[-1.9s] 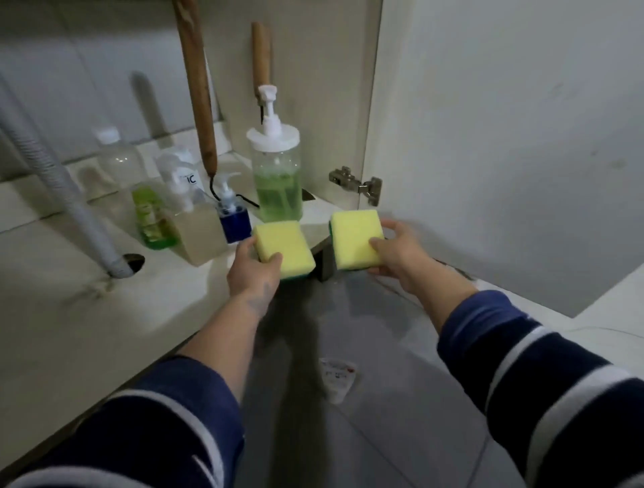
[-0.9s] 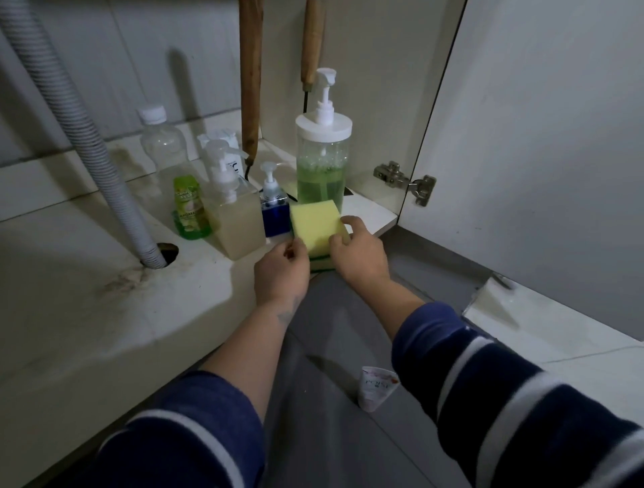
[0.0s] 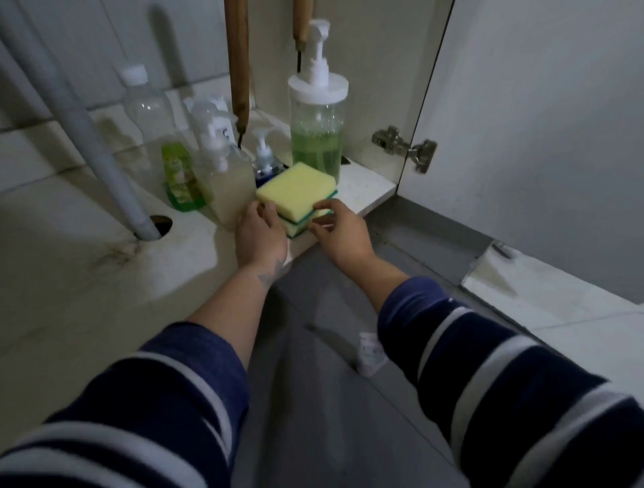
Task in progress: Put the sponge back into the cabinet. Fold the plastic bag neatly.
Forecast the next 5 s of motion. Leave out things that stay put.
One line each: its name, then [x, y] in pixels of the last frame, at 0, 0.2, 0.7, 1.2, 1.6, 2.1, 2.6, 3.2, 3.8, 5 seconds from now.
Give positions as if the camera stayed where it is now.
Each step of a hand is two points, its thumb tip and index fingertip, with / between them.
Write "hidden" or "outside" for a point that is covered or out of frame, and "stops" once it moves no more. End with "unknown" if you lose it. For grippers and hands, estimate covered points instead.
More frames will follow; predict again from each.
white and pink tube: [370, 353] [370, 353] [366, 343] [268, 192] [257, 195] [226, 194] stops
left hand: [265, 200]/[263, 205] [279, 243]/[262, 227] [275, 271]/[255, 244] [238, 262]/[211, 241] [235, 262]/[207, 238] [315, 299]/[297, 270] [639, 442]/[621, 399] outside outside/[585, 465] outside/[616, 481]
right hand: [310, 225]/[316, 210] [329, 287]/[334, 269] [381, 337]/[373, 339] [268, 153]/[244, 129] [253, 176]/[228, 146] [389, 281]/[380, 237] outside outside outside outside

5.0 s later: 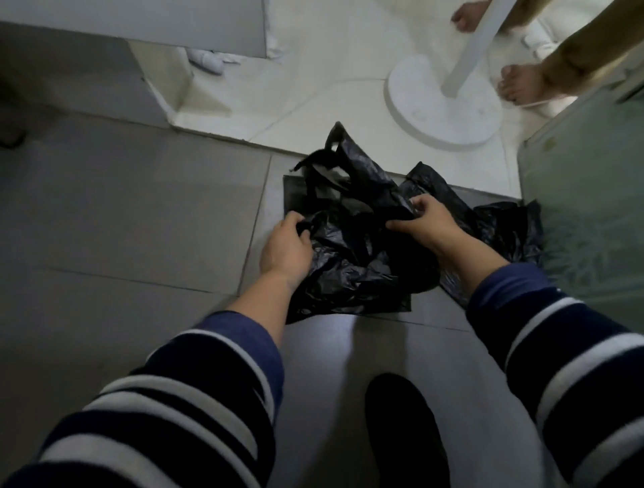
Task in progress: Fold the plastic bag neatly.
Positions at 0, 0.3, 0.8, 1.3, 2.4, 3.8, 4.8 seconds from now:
black plastic bag: [357, 241] [215, 218] [86, 252] [99, 253] [72, 278] [106, 273] [94, 310]
left hand: [304, 227]/[303, 219] [149, 196]/[155, 190] [33, 295]/[31, 291] [121, 287]/[122, 259] [152, 314]/[124, 286] [172, 299]/[97, 267] [172, 313]/[108, 284]
right hand: [385, 224]/[402, 211] [275, 169]/[298, 154] [190, 255]/[206, 217] [207, 210]/[212, 181] [213, 242]/[219, 223] [213, 206]/[233, 175] [200, 217]/[219, 205]

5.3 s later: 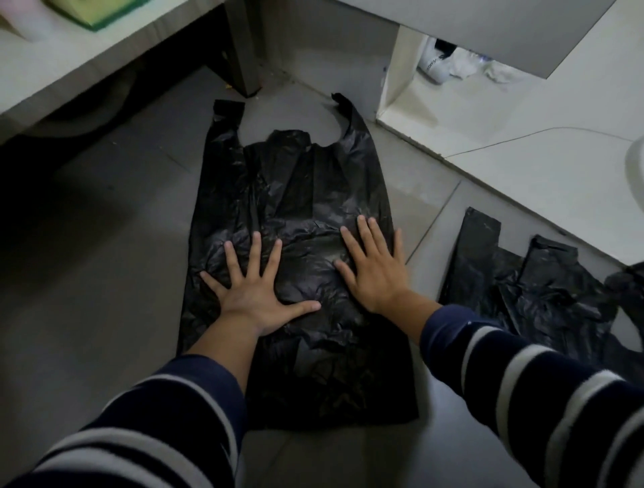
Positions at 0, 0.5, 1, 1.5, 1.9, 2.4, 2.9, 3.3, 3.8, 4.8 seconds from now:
black plastic bag: [300, 274] [300, 257] [420, 255] [420, 255] [420, 255] [420, 255] [420, 255] [420, 255] hidden hidden
black plastic bag: [533, 292] [533, 292] [549, 328] [639, 294] outside outside [609, 250] [336, 238] [278, 279] [244, 295]
left hand: [323, 303]/[279, 237] [364, 275]/[343, 225] [477, 333]/[453, 279] [498, 258]/[512, 254] [596, 243]/[589, 182] [572, 235]/[550, 133] [381, 188]/[389, 139] [239, 211]/[223, 125] [235, 257]/[221, 213] [250, 264]/[225, 209]
right hand: [337, 258]/[344, 225] [414, 275]/[418, 247] [545, 372]/[588, 357] outside outside outside [621, 212]/[599, 179] [404, 243]/[431, 160] [361, 271]/[372, 216] [314, 276]/[321, 234]

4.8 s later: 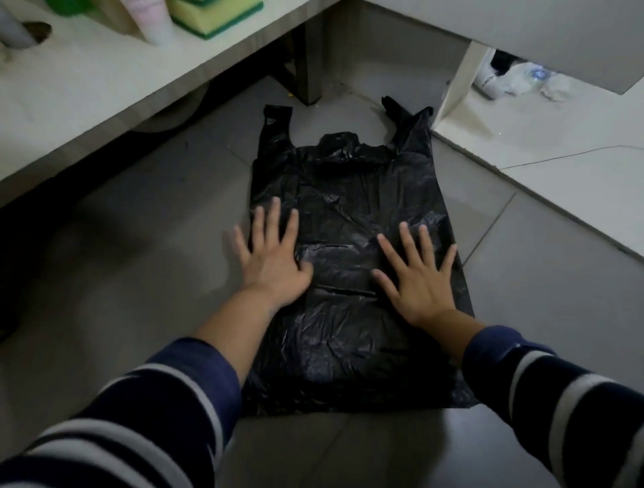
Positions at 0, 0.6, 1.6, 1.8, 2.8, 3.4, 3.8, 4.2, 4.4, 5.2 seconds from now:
black plastic bag: [347, 272] [357, 266] [388, 228] stops
left hand: [311, 258]/[294, 204] [358, 274]/[331, 232] outside outside outside [615, 308]/[628, 286] [600, 309]/[603, 265] [583, 298]/[606, 263] [613, 268]/[621, 241] [560, 214]/[608, 221]
right hand: [373, 273]/[379, 234] [421, 276]/[421, 241] outside outside outside outside outside outside outside outside

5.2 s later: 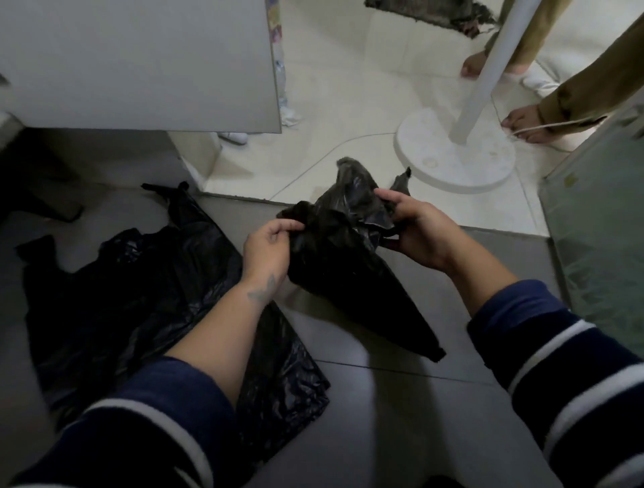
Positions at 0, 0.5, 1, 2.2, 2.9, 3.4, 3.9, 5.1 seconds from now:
black plastic bag: [347, 252] [177, 296] [187, 365] [174, 360] [165, 364] [152, 358] [139, 344] [143, 349]
left hand: [283, 234]/[305, 229] [63, 308]/[31, 253] [112, 381]/[107, 369] [165, 378]/[115, 356] [152, 380]/[118, 355] [174, 435]/[137, 411] [150, 424]/[118, 398] [127, 470]/[71, 442]
right hand: [389, 223]/[369, 193] [250, 196]/[227, 170] [231, 291]/[222, 260] [245, 273]/[236, 261] [191, 340]/[189, 306] [202, 412]/[197, 367] [194, 388]/[186, 348] [195, 425]/[187, 374]

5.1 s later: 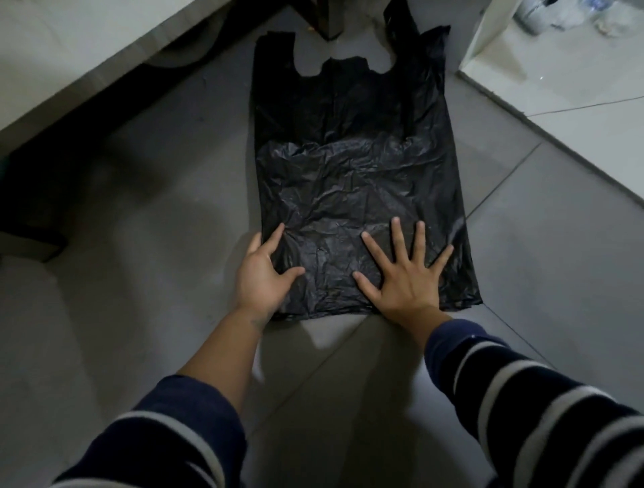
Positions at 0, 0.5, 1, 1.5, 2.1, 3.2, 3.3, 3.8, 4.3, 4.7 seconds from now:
black plastic bag: [357, 186] [367, 184] [374, 177] [408, 182] [415, 205] [396, 226] [396, 228] [391, 234] [358, 215] [349, 218]
left hand: [302, 265]/[280, 218] [310, 254]/[295, 201] [324, 241]/[320, 184] [399, 255]/[405, 198] [437, 263]/[435, 214] [398, 244]/[376, 202] [403, 255]/[376, 210] [394, 263]/[374, 211] [357, 212]/[330, 181] [362, 229]/[328, 198]
right hand: [357, 272]/[369, 231] [351, 225]/[370, 190] [357, 192]/[364, 158] [406, 249]/[418, 210] [432, 176]/[425, 211] [426, 201]/[428, 169] [424, 202]/[410, 170] [436, 186]/[448, 140] [377, 184]/[363, 156] [386, 176]/[380, 150]

